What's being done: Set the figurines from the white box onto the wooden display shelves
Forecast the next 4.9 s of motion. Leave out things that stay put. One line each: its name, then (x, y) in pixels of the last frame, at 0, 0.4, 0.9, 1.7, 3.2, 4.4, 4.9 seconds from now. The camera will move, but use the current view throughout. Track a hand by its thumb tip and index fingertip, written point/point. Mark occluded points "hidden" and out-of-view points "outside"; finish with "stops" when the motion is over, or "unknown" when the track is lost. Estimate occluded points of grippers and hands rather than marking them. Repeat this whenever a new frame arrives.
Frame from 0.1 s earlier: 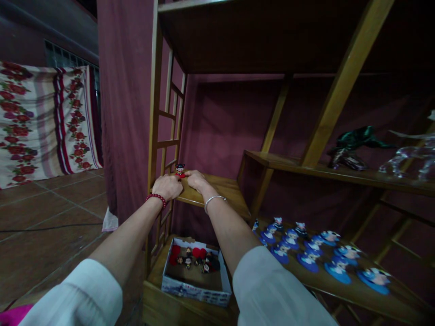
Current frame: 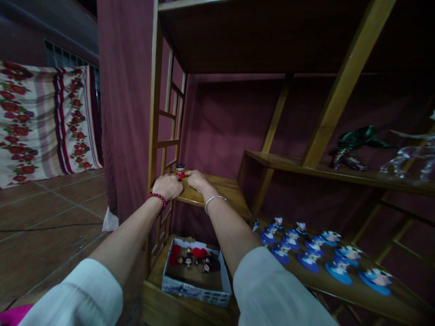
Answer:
left hand: (179, 182)/(179, 181) (179, 182)/(179, 182) (179, 183)/(179, 181) (179, 182)/(178, 182) (181, 192)/(181, 188) (205, 322)/(207, 299) outside
right hand: (188, 182)/(182, 176) (188, 181)/(182, 176) (188, 181)/(182, 176) (187, 181)/(182, 176) (192, 190)/(186, 185) (210, 313)/(202, 309) outside

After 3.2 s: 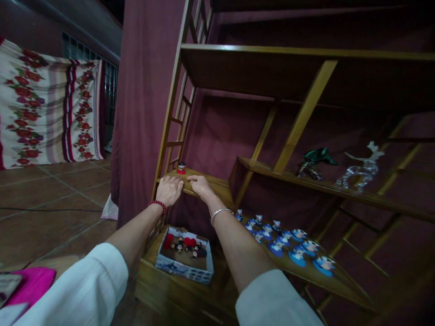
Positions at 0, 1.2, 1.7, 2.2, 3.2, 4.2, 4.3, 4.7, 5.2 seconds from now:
left hand: (183, 183)/(183, 181) (192, 279)/(195, 266) (196, 307)/(196, 301) (195, 283)/(198, 279) (196, 266)/(194, 268) (184, 256)/(184, 256) (184, 257)/(184, 258) (183, 256)/(184, 254) (183, 258)/(182, 261)
right hand: (191, 184)/(187, 180) (196, 272)/(191, 271) (200, 301)/(196, 303) (202, 281)/(194, 281) (202, 272)/(196, 268) (197, 264)/(192, 262) (196, 263)/(191, 261) (191, 260)/(188, 258) (192, 260)/(188, 259)

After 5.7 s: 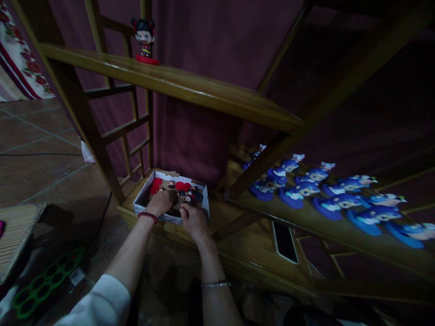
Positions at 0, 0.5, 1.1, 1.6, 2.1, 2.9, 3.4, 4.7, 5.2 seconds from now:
black-haired doll figurine: (173, 196) (178, 196) (188, 207) (186, 207) (188, 207) (190, 210) (189, 209) (191, 204) (192, 205)
left hand: (171, 198)/(169, 200) (180, 195)/(177, 203) (183, 213)/(179, 220) (158, 199)/(162, 193) (163, 200)/(164, 198) (185, 203)/(189, 197) (188, 193)/(191, 189) (185, 192)/(185, 192) (178, 203)/(180, 202)
right hand: (183, 210)/(179, 207) (188, 209)/(185, 201) (189, 206)/(185, 201) (186, 211)/(185, 201) (187, 212)/(186, 201) (189, 214)/(188, 204) (189, 214)/(188, 205) (192, 211)/(189, 197) (193, 211)/(191, 200)

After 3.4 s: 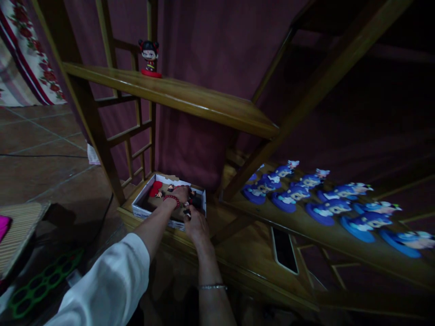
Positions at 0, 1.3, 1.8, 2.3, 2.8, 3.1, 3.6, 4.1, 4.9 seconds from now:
black-haired doll figurine: (187, 212) (189, 207) (190, 208) (190, 214) (185, 235) (179, 260) outside hidden hidden
round red figurine base: hidden hidden hidden (178, 217) (155, 256) (142, 292) hidden hidden hidden
left hand: (187, 197)/(190, 193) (184, 194)/(184, 195) (176, 205)/(179, 204) (173, 218)/(179, 216) (156, 253)/(154, 240) (137, 288)/(140, 267) unknown
right hand: (187, 216)/(186, 208) (190, 213)/(187, 200) (191, 213)/(189, 202) (191, 217)/(192, 203) (179, 245)/(186, 215) (167, 273)/(183, 229) unknown

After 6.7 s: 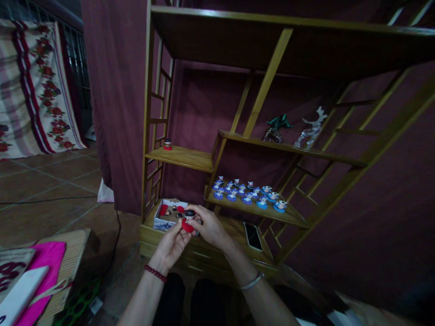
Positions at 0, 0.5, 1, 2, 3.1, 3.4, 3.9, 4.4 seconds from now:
black-haired doll figurine: (189, 217) (188, 219) (188, 210) (182, 192) (185, 183) (185, 183) (188, 179) (189, 170)
round red figurine base: (187, 226) (187, 228) (186, 219) (182, 201) (184, 192) (184, 192) (186, 187) (187, 178)
left hand: (184, 221)/(189, 221) (185, 224)/(187, 221) (184, 218)/(185, 214) (178, 198)/(183, 197) (180, 189)/(182, 188) (182, 188)/(183, 187) (183, 184)/(186, 182) (185, 176)/(187, 174)
right hand: (191, 221)/(183, 210) (191, 222)/(183, 212) (188, 216)/(181, 201) (182, 196)/(180, 184) (184, 189)/(185, 176) (185, 189)/(187, 175) (187, 186)/(188, 172) (186, 181)/(187, 169)

